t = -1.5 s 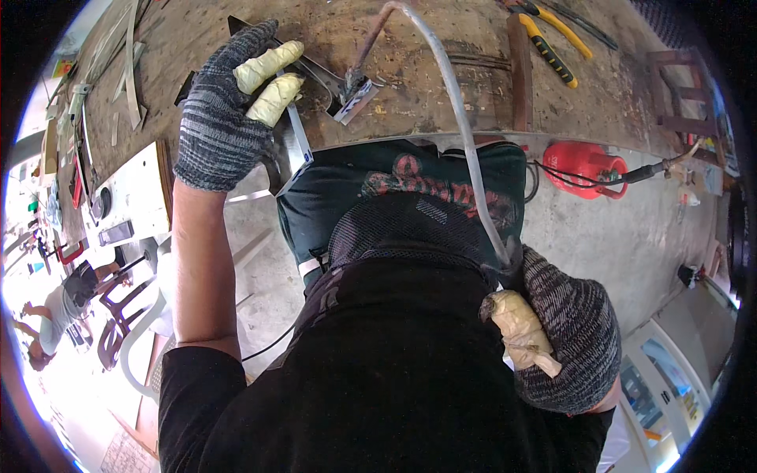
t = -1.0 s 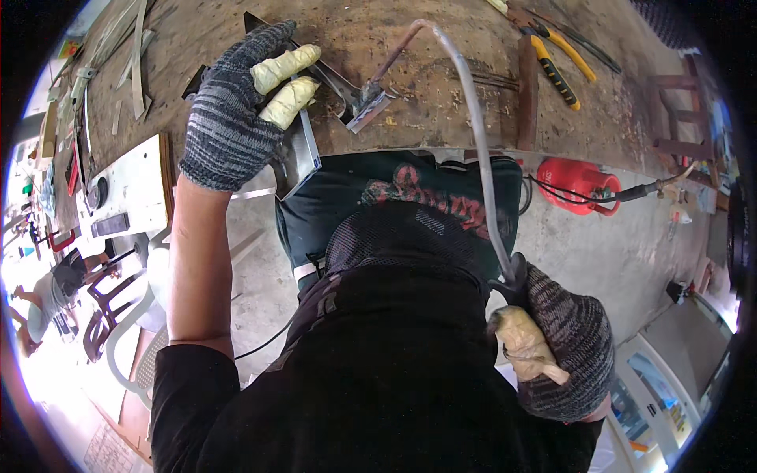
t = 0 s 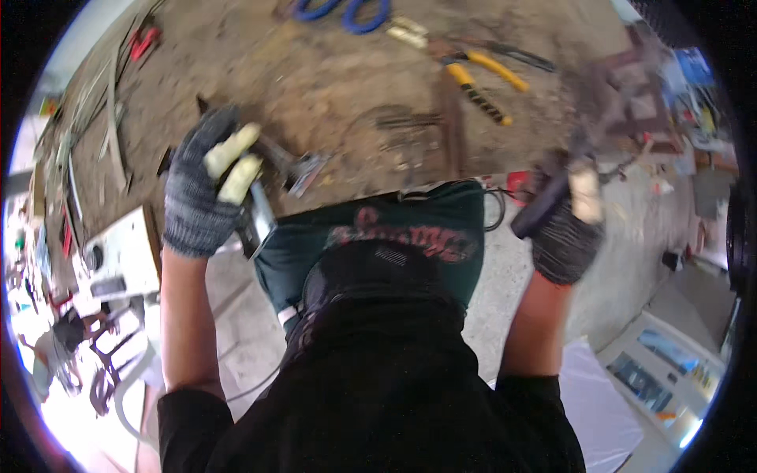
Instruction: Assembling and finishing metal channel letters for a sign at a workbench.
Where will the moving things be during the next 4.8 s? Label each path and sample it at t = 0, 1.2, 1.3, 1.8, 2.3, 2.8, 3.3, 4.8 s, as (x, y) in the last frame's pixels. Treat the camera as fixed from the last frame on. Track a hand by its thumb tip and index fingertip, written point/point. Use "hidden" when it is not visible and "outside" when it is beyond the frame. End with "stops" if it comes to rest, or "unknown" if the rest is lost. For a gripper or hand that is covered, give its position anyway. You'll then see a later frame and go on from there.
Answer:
soldering iron with long bent shaft and dark handle: (582, 147) (567, 64) stops
metal channel letter M: (255, 189) (250, 176) (253, 189) (256, 182) (263, 179) (268, 180) (241, 183) (251, 189)
left hand: (250, 164)/(250, 132) (242, 161)/(245, 132) (246, 161)/(248, 132) (253, 150)/(254, 117) (252, 140)/(251, 111) (254, 140)/(253, 113) (213, 143)/(210, 113) (239, 169)/(257, 162)
right hand: (584, 167)/(556, 158) (558, 42)/(556, 58) (572, 61)/(568, 72) (577, 88)/(589, 98) (571, 80)/(587, 92) (569, 80)/(587, 86) (565, 79)/(589, 84) (558, 76)/(579, 81)

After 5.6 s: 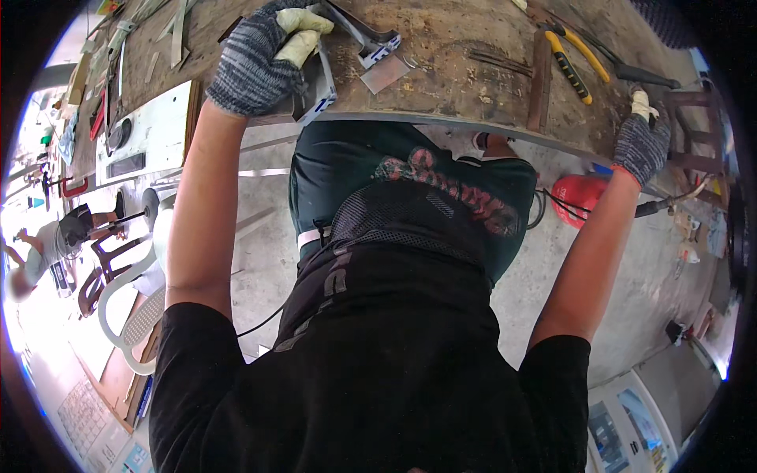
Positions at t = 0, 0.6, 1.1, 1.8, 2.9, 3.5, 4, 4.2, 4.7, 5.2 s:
left hand: (306, 36)/(324, 25) (321, 121)/(299, 44) (333, 128)/(309, 46) (329, 126)/(312, 54) (335, 22)/outside (330, 25)/(351, 5) (317, 23)/outside (318, 21)/outside (314, 20)/outside (332, 33)/(347, 6)
right hand: (635, 87)/(652, 104) (635, 89)/(649, 100) (635, 89)/(648, 100) (637, 90)/(647, 99) (641, 95)/(653, 105) (513, 85)/(559, 73) (363, 100)/(388, 47) (351, 96)/(376, 51) (356, 76)/(363, 41) (353, 74)/(362, 41)

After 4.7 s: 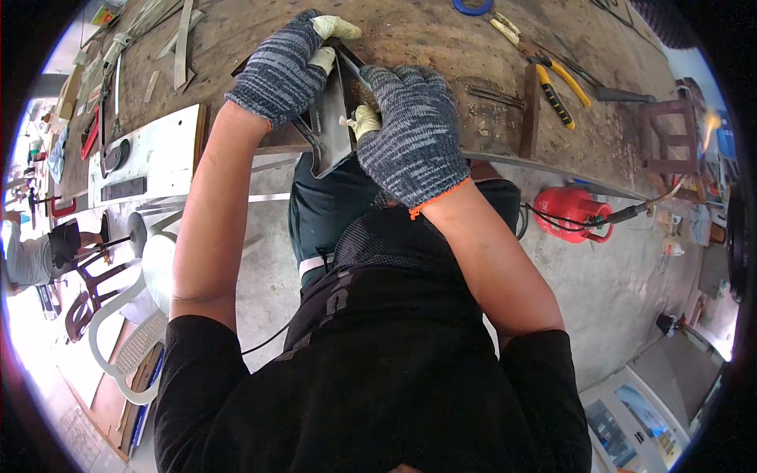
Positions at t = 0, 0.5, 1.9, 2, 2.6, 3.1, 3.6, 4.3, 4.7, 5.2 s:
metal channel letter M: (334, 92) (333, 98) (337, 105) (337, 106) (342, 112) (346, 109) (348, 86) stops
rusty angle iron with rod attached: (529, 111) (529, 111) (529, 111) (529, 111) (540, 99) (573, 83) (445, 16) (394, 27) (388, 35) (386, 38)
left hand: (322, 50)/(351, 32) (340, 65)/(355, 39) (349, 61)/(357, 44) (354, 68)/(357, 48) (369, 82)/(359, 50) (372, 77)/(358, 50) (362, 50)/(342, 40) (356, 49)/(346, 34) (343, 47)/(336, 35) (337, 50)/(334, 38)
right hand: (364, 109)/(371, 75) (362, 107)/(370, 75) (369, 112)/(376, 76) (368, 114)/(374, 76) (525, 120)/(558, 105) (570, 101)/(559, 89) (438, 45)/outside (425, 53)/(405, 3) (413, 61)/(419, 11) (413, 60)/(409, 14)

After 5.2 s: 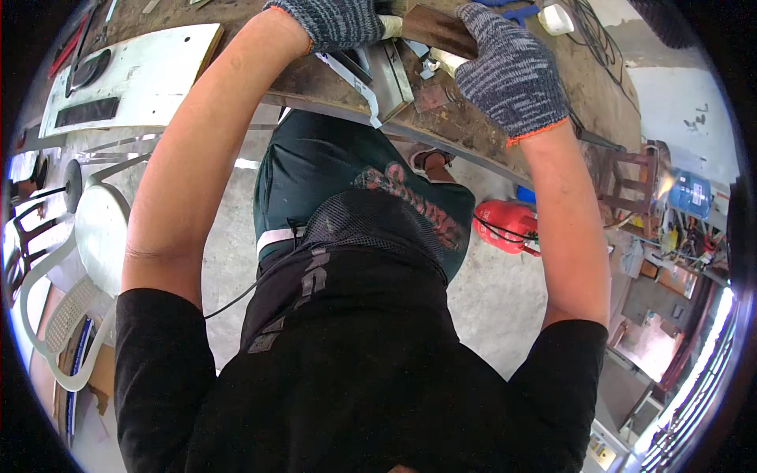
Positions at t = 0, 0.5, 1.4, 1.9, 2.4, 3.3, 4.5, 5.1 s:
metal channel letter M: (383, 61) (387, 67) (388, 67) (388, 64) (390, 63) (361, 57) (386, 59) (383, 60)
rusty angle iron with rod attached: (440, 32) (446, 45) (448, 29) (452, 33) (465, 51) (481, 72) (472, 63) (456, 74)
left hand: (388, 23)/(386, 11) (398, 30)/(390, 10) (402, 30)/(390, 16) (403, 27)/(388, 12) (396, 14)/(389, 8) (379, 16)/(383, 7) (393, 19)/(390, 13) (392, 19)/(389, 12)
right hand: (451, 59)/(464, 20) (473, 64)/(462, 15) (456, 58)/(473, 12) (454, 59)/(470, 15) (487, 64)/(468, 22) (475, 87)/(479, 46) (489, 76)/(455, 41) (453, 42)/(468, 13)

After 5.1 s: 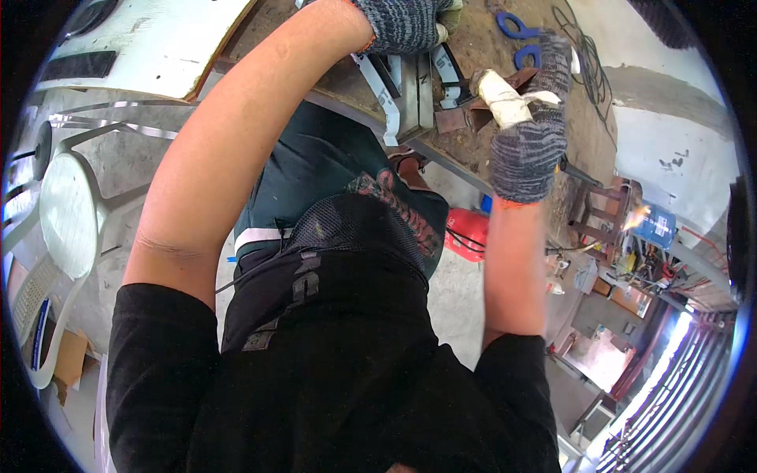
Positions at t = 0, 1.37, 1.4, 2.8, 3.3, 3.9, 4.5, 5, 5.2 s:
rusty angle iron with rod attached: (487, 106) (496, 106) (497, 100) (496, 88) (493, 87) (492, 89) (487, 91) (489, 101) (487, 100)
left hand: (434, 34)/(430, 25) (437, 35)/(434, 25) (437, 35)/(434, 24) (438, 37)/(434, 27) (438, 39)/(435, 28) (437, 42)/(434, 31) (437, 41)/(436, 29) (425, 23)/(434, 17) (423, 20)/(434, 16)
right hand: (487, 73)/(507, 49) (500, 78)/(509, 58) (499, 70)/(510, 45) (505, 70)/(505, 45) (490, 60)/(495, 44) (482, 73)/(493, 53) (484, 75)/(490, 39) (479, 80)/(485, 45) (477, 82)/(484, 48)

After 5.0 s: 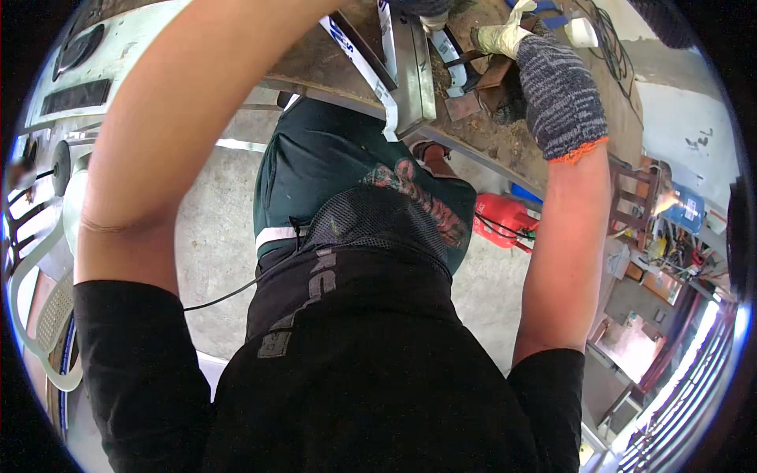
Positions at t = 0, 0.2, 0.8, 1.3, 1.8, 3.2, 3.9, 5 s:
metal channel letter M: (406, 50) (406, 51) (405, 50) (406, 50) (407, 51) (372, 56) (376, 33) (387, 50)
rusty angle iron with rod attached: (497, 80) (495, 80) (498, 81) (484, 71) (485, 67) (554, 134) stops
left hand: (421, 4)/outside (418, 0)/outside (413, 8)/outside (418, 14)/(417, 4) (421, 12)/(425, 8) (378, 17)/(405, 13) (394, 2)/outside (414, 16)/(423, 12)
right hand: (487, 59)/(488, 20) (484, 61)/(488, 24) (480, 51)/(488, 20) (480, 27)/(484, 20) (495, 17)/(487, 12) (419, 158)/(439, 119) (367, 160)/(385, 108) (402, 158)/(445, 111)

